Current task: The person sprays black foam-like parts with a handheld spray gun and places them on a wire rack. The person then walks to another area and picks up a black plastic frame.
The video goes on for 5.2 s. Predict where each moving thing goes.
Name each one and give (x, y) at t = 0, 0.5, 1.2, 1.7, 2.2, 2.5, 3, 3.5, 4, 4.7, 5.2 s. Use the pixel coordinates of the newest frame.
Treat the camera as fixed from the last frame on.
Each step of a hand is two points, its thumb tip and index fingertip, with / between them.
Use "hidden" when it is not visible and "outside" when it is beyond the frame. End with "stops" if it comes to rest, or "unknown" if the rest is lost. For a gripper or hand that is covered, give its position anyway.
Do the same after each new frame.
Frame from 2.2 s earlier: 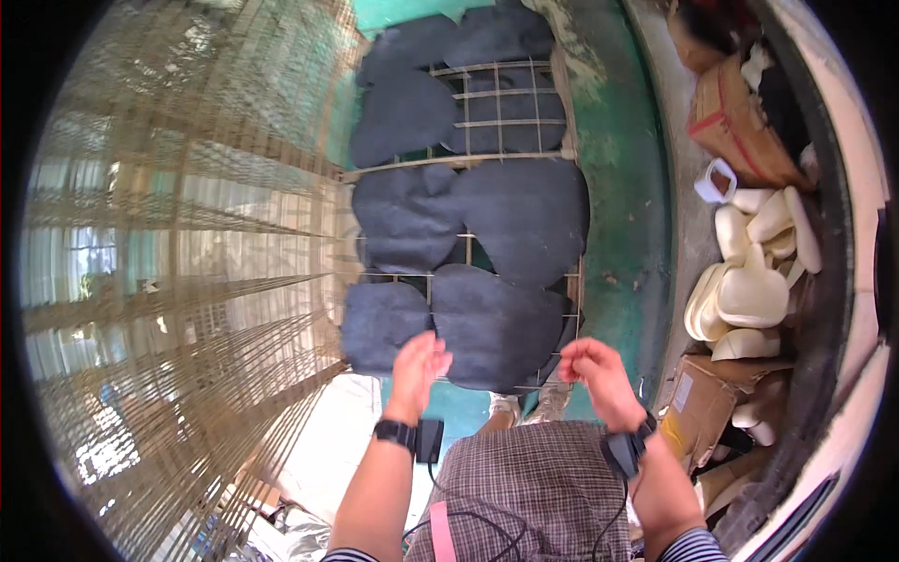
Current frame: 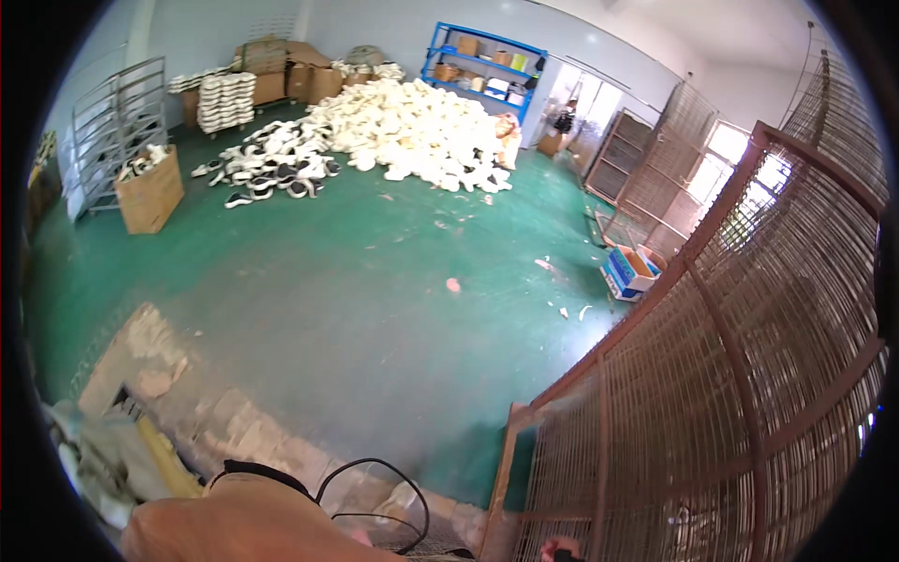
right hand: (558, 539)/(552, 542) (515, 356)/(512, 355) (573, 302)/(573, 304) (585, 258)/(585, 259) (582, 218)/(582, 220) (580, 178)/(579, 179) (582, 201)/(583, 202) (578, 163)/(577, 163) (578, 172)/(578, 173) (576, 138)/(575, 139) (574, 126)/(573, 126)

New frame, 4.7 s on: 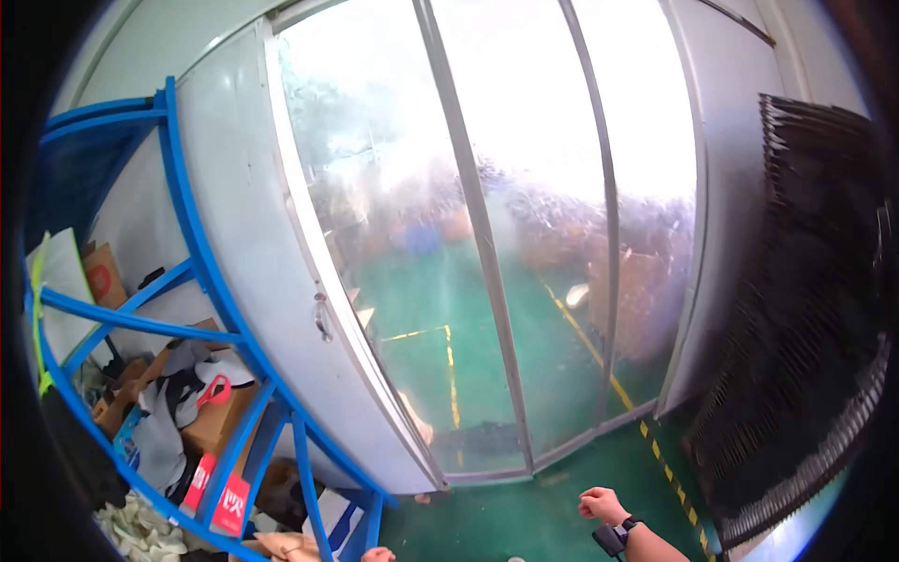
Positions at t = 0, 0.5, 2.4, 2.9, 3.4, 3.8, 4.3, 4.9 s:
black plastic seat frame: (478, 441) hidden (484, 421) (503, 392) (496, 284) (481, 239) (475, 216) (466, 194)
clear plastic curtain panel: (407, 253) (399, 252) hidden (386, 423) (452, 310) hidden hidden hidden
clear plastic curtain panel: (541, 232) (565, 215) hidden hidden hidden hidden hidden hidden
thin translucent plastic strip: hidden hidden hidden hidden (469, 288) (461, 260) (437, 234) (457, 222)
left hand: (386, 551)/(391, 549) (517, 354)/(520, 348) unknown
right hand: (582, 498)/(579, 498) (514, 355)/(511, 356) (502, 421)/(500, 416) (524, 395)/(524, 391) (535, 290)/(533, 286) (522, 247)/(520, 242) (509, 222)/(509, 219) (495, 201)/(495, 198)

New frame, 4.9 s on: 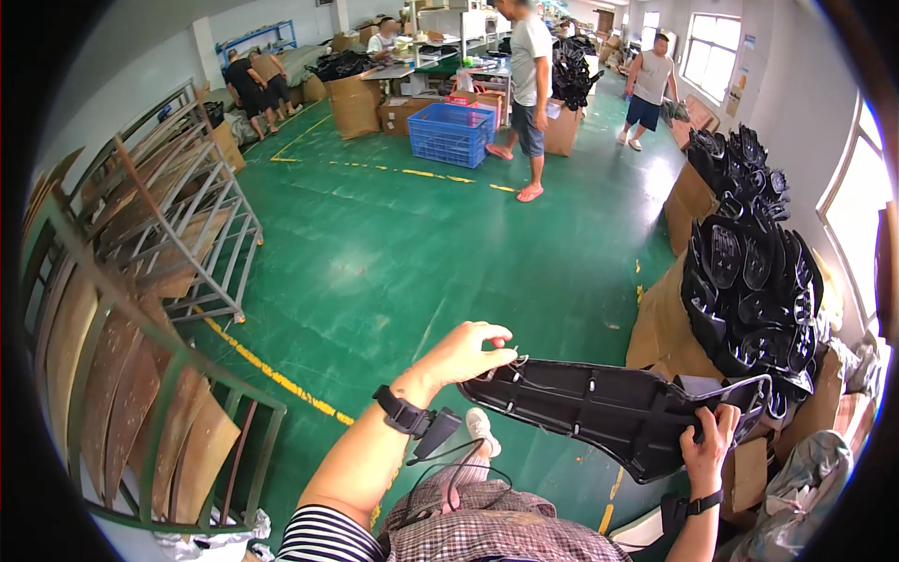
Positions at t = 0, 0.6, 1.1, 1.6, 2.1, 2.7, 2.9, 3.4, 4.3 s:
black plastic seat frame: (618, 414) (603, 237) (583, 157) (604, 118) (578, 85) hidden hidden hidden hidden
thin translucent plastic strip: (507, 353) (523, 202) (367, 164) hidden hidden hidden hidden (623, 121) (658, 113)
left hand: (512, 355)/(509, 340) (518, 173)/(519, 171) (371, 165)/(368, 164) (430, 175)/(432, 182) (450, 156)/(446, 156) (535, 109)/(534, 109) (584, 103)/(583, 107) (635, 105)/(636, 110) (661, 99)/(662, 103)
right hand: (694, 431)/(704, 414) (659, 241)/(661, 228) (620, 161)/(620, 153) (627, 124)/(629, 119) (597, 93)/(597, 88) (567, 85)/(568, 83) (583, 98)/(583, 96) (664, 165)/(667, 169) (668, 107)/(671, 104)

